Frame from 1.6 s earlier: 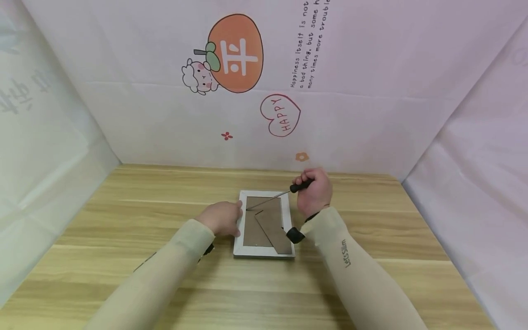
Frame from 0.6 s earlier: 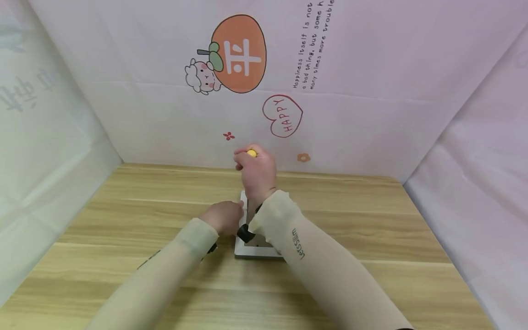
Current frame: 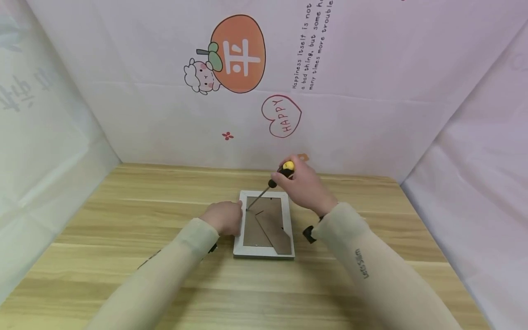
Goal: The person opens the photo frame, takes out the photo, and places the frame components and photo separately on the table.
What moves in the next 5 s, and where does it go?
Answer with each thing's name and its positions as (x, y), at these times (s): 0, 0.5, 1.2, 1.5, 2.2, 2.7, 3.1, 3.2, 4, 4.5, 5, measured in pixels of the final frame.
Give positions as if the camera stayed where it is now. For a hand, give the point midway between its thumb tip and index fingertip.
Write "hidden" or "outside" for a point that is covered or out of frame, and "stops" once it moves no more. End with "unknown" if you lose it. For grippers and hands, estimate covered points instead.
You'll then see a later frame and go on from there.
black and yellow screwdriver: (271, 185) (295, 196) (335, 237) (362, 245) (370, 249) (375, 252) stops
left hand: (244, 223) (245, 223) (243, 219) (244, 219) (244, 219) (246, 222) (248, 209) (248, 210) (249, 208) (246, 207) (251, 211)
right hand: (281, 171) (313, 195) (353, 246) (378, 253) (324, 221) (285, 214) (285, 213) (285, 213) (284, 214) (285, 214) (278, 225)

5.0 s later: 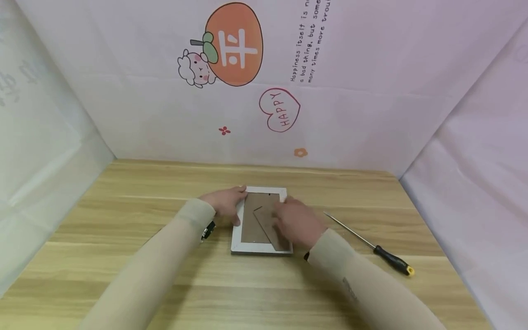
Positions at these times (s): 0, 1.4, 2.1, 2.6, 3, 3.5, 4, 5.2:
black and yellow screwdriver: (374, 247) (374, 247) (374, 247) (374, 247) (374, 247) (374, 247) hidden (365, 196)
left hand: (249, 208) (237, 223) (242, 232) (243, 216) (238, 218) (241, 226) stops
right hand: (277, 221) (289, 252) (298, 251) (306, 234) (305, 229) (340, 240) unknown

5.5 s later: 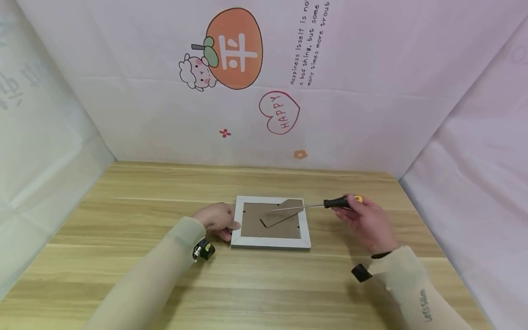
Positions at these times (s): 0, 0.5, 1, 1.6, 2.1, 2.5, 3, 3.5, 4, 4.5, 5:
black and yellow screwdriver: (323, 204) (298, 203) (297, 201) (297, 203) (297, 208) (294, 207) (298, 207) (297, 206) (295, 204) (279, 189) (272, 183)
left hand: (241, 226) (242, 226) (241, 226) (241, 226) (243, 226) (240, 213) stops
right hand: (351, 197) (323, 195) (321, 195) (322, 196) (321, 204) (321, 199) (322, 199) (321, 200) (320, 195) (293, 174) (284, 162)

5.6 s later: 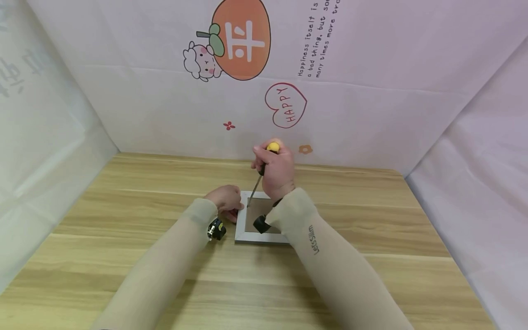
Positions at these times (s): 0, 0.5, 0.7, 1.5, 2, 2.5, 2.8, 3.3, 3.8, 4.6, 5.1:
white photo frame with brown backing: (264, 213) (259, 212) (259, 212) (275, 218) stops
black and yellow screwdriver: (261, 175) (254, 173) (254, 174) (281, 177) (300, 192) (315, 224) (336, 235) (376, 244) (381, 248) stops
left hand: (247, 206) (246, 205) (247, 205) (247, 206) (247, 206) (246, 206) (246, 206) (246, 206) (248, 195) (250, 200) (249, 213)
right hand: (262, 149) (252, 147) (256, 147) (293, 157) (318, 182) (330, 232) (352, 244) (391, 255) (329, 238) (317, 244) (320, 234)

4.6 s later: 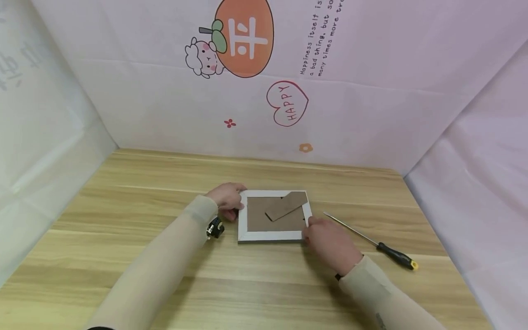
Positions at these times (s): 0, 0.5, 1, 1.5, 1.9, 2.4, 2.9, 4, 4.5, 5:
white photo frame with brown backing: (276, 215) (278, 217) (279, 220) (279, 223) (279, 224) (276, 224) (275, 224) (277, 222) (276, 226) (270, 229)
left hand: (250, 198) (249, 210) (248, 225) (251, 235) (253, 245) (258, 223) (260, 227) (260, 230) (259, 231) (250, 227)
right hand: (317, 242) (320, 233) (309, 239) (311, 234) (306, 220) (305, 217) (293, 242) (275, 255) (301, 247) (402, 259)

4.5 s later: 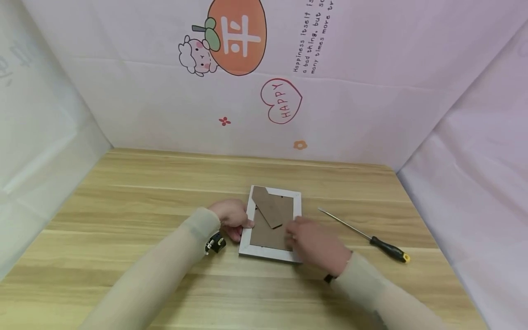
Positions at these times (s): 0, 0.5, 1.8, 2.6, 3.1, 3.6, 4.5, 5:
black and yellow screwdriver: (370, 238) (370, 238) (358, 198) (302, 220) (294, 226) (301, 229) (296, 200) (289, 189)
right hand: (297, 242) (394, 251) (394, 195) (330, 222) (320, 237) (326, 238) (315, 191) (303, 174)

